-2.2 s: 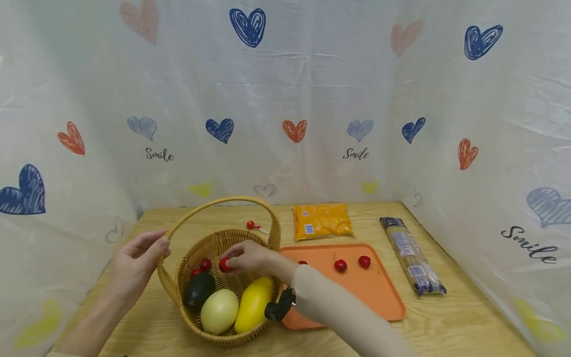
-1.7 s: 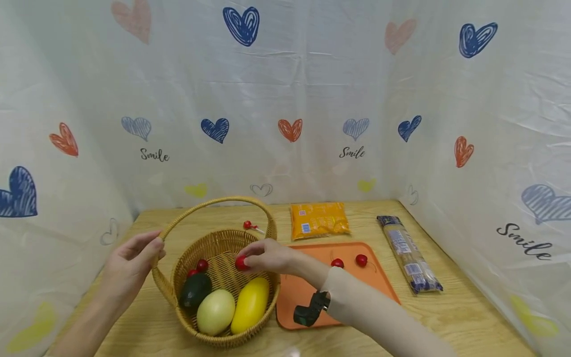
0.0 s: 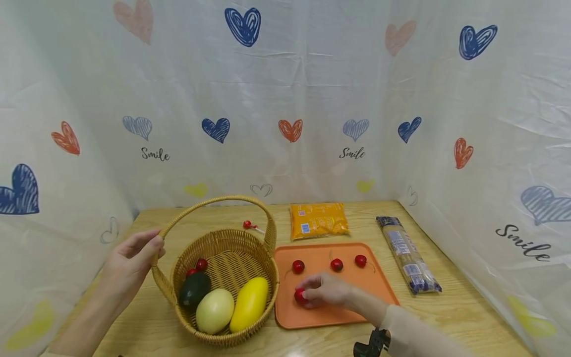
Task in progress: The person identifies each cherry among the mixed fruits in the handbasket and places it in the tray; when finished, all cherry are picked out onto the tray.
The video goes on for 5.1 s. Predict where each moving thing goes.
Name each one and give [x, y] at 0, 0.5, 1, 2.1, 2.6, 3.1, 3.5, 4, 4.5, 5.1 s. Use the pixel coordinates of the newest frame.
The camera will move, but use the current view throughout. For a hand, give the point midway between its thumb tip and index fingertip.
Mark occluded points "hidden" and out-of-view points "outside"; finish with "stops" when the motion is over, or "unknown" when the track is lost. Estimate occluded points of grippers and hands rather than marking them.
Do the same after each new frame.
right hand: [297, 296] [295, 302] [297, 293] [270, 262] [233, 258] [212, 250] [205, 250] [207, 252] [201, 262] [194, 269]

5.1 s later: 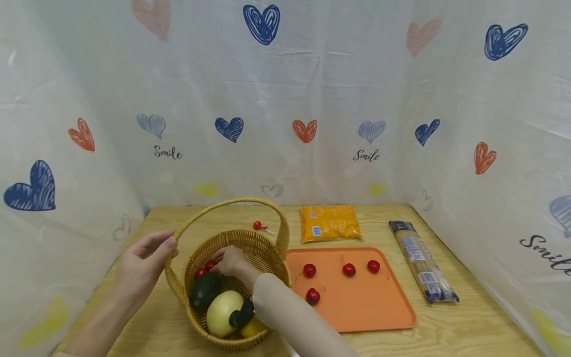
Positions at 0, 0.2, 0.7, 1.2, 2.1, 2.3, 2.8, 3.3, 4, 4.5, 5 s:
red cherry: [211, 266] [212, 266] [222, 258] [236, 260] [271, 270] [284, 270] [326, 274] [354, 288] [350, 299] [350, 299] [354, 318]
right hand: [205, 269] [205, 270] [215, 264] [229, 264] [264, 273] [277, 272] [321, 276] [348, 290] [344, 304] [346, 300] [334, 267]

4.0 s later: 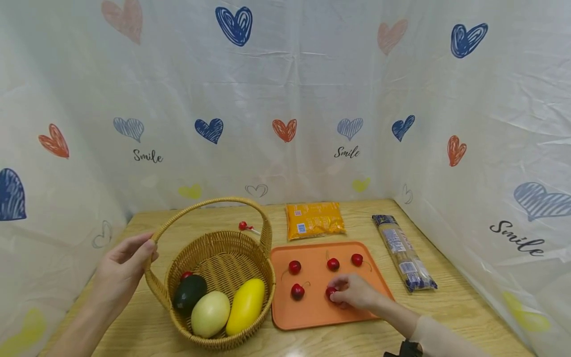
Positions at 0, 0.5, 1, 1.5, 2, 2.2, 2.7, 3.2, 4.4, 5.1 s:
red cherry: [331, 293] [331, 293] [336, 310] stops
right hand: [328, 298] [329, 294] [316, 262] [255, 259] [218, 256] [206, 253] [190, 254] [184, 261] [178, 277] [179, 279]

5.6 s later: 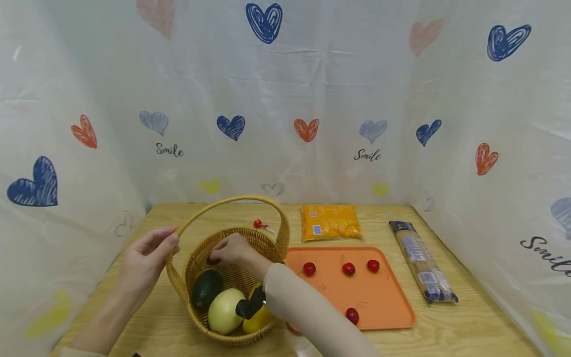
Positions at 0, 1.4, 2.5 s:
dark red cherry: [212, 261] [305, 269] [388, 290]
right hand: [205, 260] [301, 268] [384, 289]

